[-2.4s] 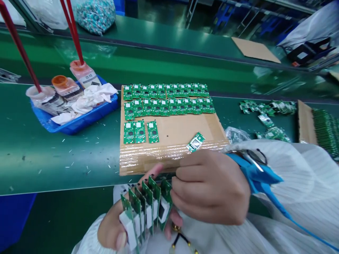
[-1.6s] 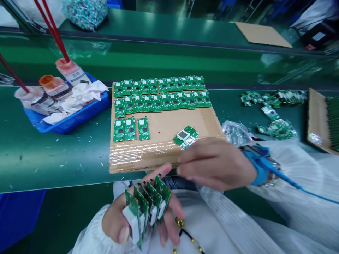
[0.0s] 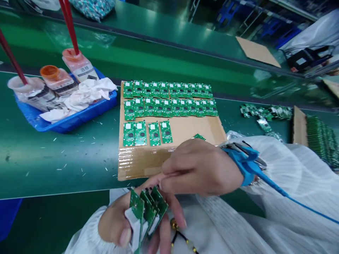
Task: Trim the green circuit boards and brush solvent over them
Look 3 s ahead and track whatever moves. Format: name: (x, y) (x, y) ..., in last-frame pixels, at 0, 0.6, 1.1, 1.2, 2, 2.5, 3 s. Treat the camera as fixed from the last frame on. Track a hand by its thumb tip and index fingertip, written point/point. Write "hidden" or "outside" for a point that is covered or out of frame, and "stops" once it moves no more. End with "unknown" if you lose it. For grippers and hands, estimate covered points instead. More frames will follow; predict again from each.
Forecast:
stack of green circuit boards: (145, 215) (151, 212) (156, 217) (156, 217) (166, 213) (172, 212) (166, 207)
green circuit board with white display: hidden (188, 206) (177, 129) (176, 129) (178, 126) stops
green circuit board with white display: hidden hidden hidden hidden (177, 216) (209, 131) (189, 127)
left hand: (123, 245)/(189, 198) (133, 238)/(178, 184) (135, 225)/(184, 175) (136, 228)/(184, 175) unknown
right hand: (169, 184)/(166, 188) (204, 201)/(205, 202) (178, 120)/(175, 122) (178, 120)/(173, 121) (179, 207)/(177, 200) (217, 127)/(220, 127) (191, 122)/(195, 120)

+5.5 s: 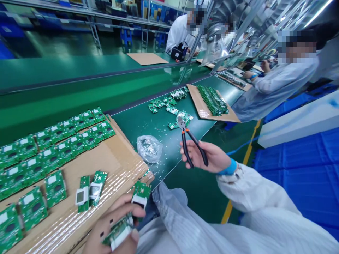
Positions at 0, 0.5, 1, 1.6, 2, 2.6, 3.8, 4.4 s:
stack of green circuit boards: hidden (136, 222) (146, 208) (146, 186) (143, 196) outside outside outside
black and orange cutting pliers: (188, 138) (176, 163) (167, 156) (170, 160) (180, 142) (153, 155) hidden hidden
green circuit board with white display: hidden (148, 183) (148, 177) (156, 174) (157, 181) (144, 228) (87, 167) (87, 172)
right hand: (192, 143)/(178, 148) (181, 178)/(174, 157) (177, 169)/(169, 150) (182, 171)/(173, 163) (184, 152)/(184, 140) (142, 214)/(145, 218) (83, 158)/(85, 164) (81, 170)/(74, 161)

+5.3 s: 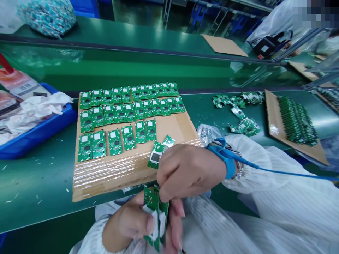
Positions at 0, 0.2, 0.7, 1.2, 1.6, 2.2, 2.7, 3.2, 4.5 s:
green circuit board with white display: (168, 143) (168, 143) (168, 143) (168, 143) (168, 143) (168, 143) (168, 143) (169, 147) (206, 151)
green circuit board with white display: (156, 156) (156, 156) (156, 156) (156, 156) (156, 156) (156, 156) (156, 156) (156, 154) (191, 162)
green circuit board with white display: (163, 217) (174, 217) (165, 121) (160, 125) stops
green circuit board with white display: hidden (156, 216) (159, 204) (163, 201) (183, 201) (173, 122) stops
left hand: (152, 224)/(183, 205) (158, 218)/(191, 207) (163, 203)/(189, 207) (173, 202)/(196, 208) (179, 197)/(215, 221) (182, 217)/(182, 200) (178, 205)/(178, 195) (156, 163)/(151, 155) (184, 157)/(183, 146)
right hand: (167, 199)/(167, 206) (183, 207)/(188, 213) (166, 111)/(166, 112) (165, 136)/(154, 136) (184, 174)/(180, 181) (174, 116)/(167, 112) (163, 120)/(156, 118) (175, 145)/(164, 136) (194, 163)/(186, 163)

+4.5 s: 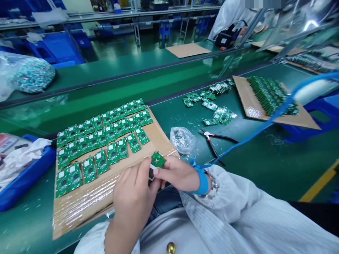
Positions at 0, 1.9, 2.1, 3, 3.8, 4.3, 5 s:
black and orange cutting pliers: (213, 140) (277, 145) (284, 141) (210, 150) (206, 151) (213, 149) (211, 152)
green circuit board with white display: (158, 160) (189, 177) (194, 167) hidden hidden hidden hidden
green circuit board with white display: (152, 173) (180, 175) (183, 166) (187, 157) (187, 159) (192, 163) (191, 165)
left hand: (150, 169)/(146, 159) (183, 185)/(180, 186) (189, 176)/(183, 170) (189, 161)/(187, 150) (194, 164)/(190, 156) (197, 168)/(191, 160) (195, 169)/(191, 163)
right hand: (149, 174)/(153, 175) (260, 171)/(246, 152) (262, 162)/(254, 143) (211, 158)/(212, 140) (211, 159)/(208, 147) (215, 156)/(216, 137) (212, 157)/(216, 138)

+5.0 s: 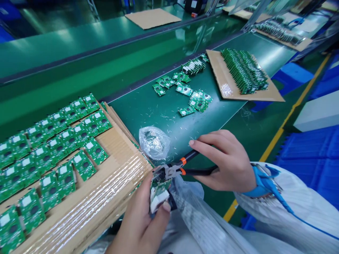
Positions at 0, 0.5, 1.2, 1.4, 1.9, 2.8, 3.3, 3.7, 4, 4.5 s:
black and orange cutting pliers: (183, 167) (178, 165) (192, 130) (184, 134) (156, 189) stops
green circuit board with white display: hidden hidden hidden hidden outside (118, 140) (116, 148) (117, 149) (118, 152) (115, 147)
green circuit board with white display: (159, 192) (158, 189) (158, 190) (158, 196) outside outside outside outside outside outside
left hand: (166, 194)/(164, 179) (167, 192)/(162, 177) (168, 197)/(168, 189) (166, 202)/(165, 188) outside/(159, 245) outside/(134, 252) outside outside outside outside
right hand: (187, 166)/(188, 144) (186, 163)/(184, 148) (194, 142)/(199, 125) (186, 138)/(189, 120) outside/(153, 239) (112, 128)/(109, 133) (111, 138)/(107, 141) (111, 138)/(108, 141) (111, 141)/(108, 145) (109, 134)/(104, 135)

